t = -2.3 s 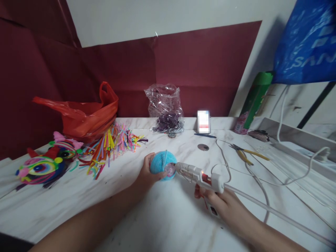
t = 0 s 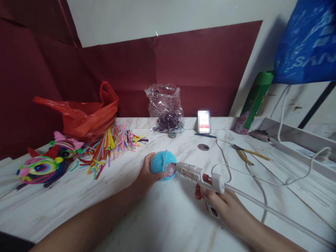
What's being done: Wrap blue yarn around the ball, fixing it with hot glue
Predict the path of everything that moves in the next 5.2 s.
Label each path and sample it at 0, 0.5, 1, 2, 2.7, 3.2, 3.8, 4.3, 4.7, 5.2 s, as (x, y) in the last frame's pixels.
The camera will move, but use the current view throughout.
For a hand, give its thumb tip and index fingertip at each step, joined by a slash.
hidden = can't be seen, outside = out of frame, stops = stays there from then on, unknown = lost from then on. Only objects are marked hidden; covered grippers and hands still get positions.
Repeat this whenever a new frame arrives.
white hot glue gun: (203, 177) (203, 175) (203, 176) (202, 177) (199, 181) (208, 168) (205, 174) (211, 177) stops
left hand: (166, 173)/(155, 155) (164, 171)/(155, 154) (162, 170)/(155, 154) (165, 172)/(156, 155) (166, 173)/(157, 156) (163, 169)/(155, 154) (165, 174)/(155, 155) (167, 180)/(157, 156) stops
right hand: (201, 185)/(198, 198) (202, 186)/(198, 197) (202, 185)/(198, 197) (201, 187)/(197, 198) (199, 191)/(196, 200) (208, 180)/(207, 184) (208, 176)/(205, 169) (178, 170)/(172, 162) (180, 172)/(177, 175) (175, 173)/(176, 176)

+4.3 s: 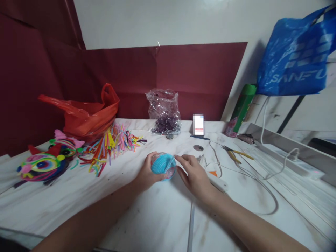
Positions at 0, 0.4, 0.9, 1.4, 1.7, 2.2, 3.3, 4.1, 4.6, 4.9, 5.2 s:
left hand: (168, 176)/(157, 154) (169, 176)/(158, 155) (169, 176)/(158, 154) (168, 173)/(158, 155) (168, 171)/(157, 154) (168, 174)/(158, 155) (168, 172)/(157, 154) (170, 173)/(159, 155) (167, 167)/(157, 155) (166, 164)/(157, 157) (164, 163)/(157, 158)
right hand: (178, 166)/(173, 159) (179, 168)/(177, 170) (175, 170)/(176, 172) (174, 169)/(175, 173) (174, 169)/(175, 171) (173, 169)/(175, 173) (174, 170)/(176, 174) (174, 171)/(175, 174) (172, 168)/(175, 167) (167, 175)/(171, 160) (167, 173)/(171, 159)

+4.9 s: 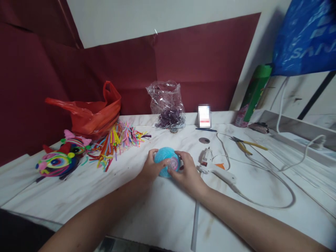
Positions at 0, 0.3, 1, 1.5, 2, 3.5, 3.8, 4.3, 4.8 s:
ball wrapped in blue yarn: (167, 162) (166, 162) (164, 159) (163, 159) (163, 159) stops
white hot glue gun: (209, 165) (209, 165) (209, 165) (209, 165) (209, 165) (209, 153) (201, 163) (197, 167) (198, 167)
left hand: (169, 158)/(160, 151) (167, 157)/(160, 153) (161, 156)/(160, 148) (166, 161)/(156, 147) (165, 160)/(157, 148) (162, 154)/(156, 147) (162, 154)/(156, 147) stops
right hand: (170, 169)/(174, 154) (170, 167)/(174, 153) (185, 155)/(188, 161) (179, 161)/(181, 165) (180, 161)/(185, 165) (211, 164)/(209, 161) (196, 168)/(191, 170) (192, 172)/(190, 175) (195, 173)/(193, 177)

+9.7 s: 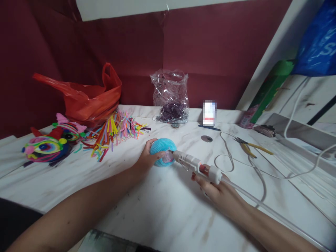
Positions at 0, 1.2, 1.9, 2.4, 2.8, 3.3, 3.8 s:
white hot glue gun: (198, 167) (198, 167) (198, 168) (202, 161) (195, 161) (207, 169) (207, 169)
left hand: (165, 152)/(158, 141) (166, 153)/(159, 141) (160, 148)/(154, 139) (160, 149)/(155, 140) (168, 157)/(160, 144) stops
right hand: (197, 176)/(195, 180) (196, 176)/(194, 180) (197, 176)/(195, 180) (209, 169)/(208, 168) (192, 162)/(184, 159) (179, 161)/(172, 157) (178, 165)/(168, 155)

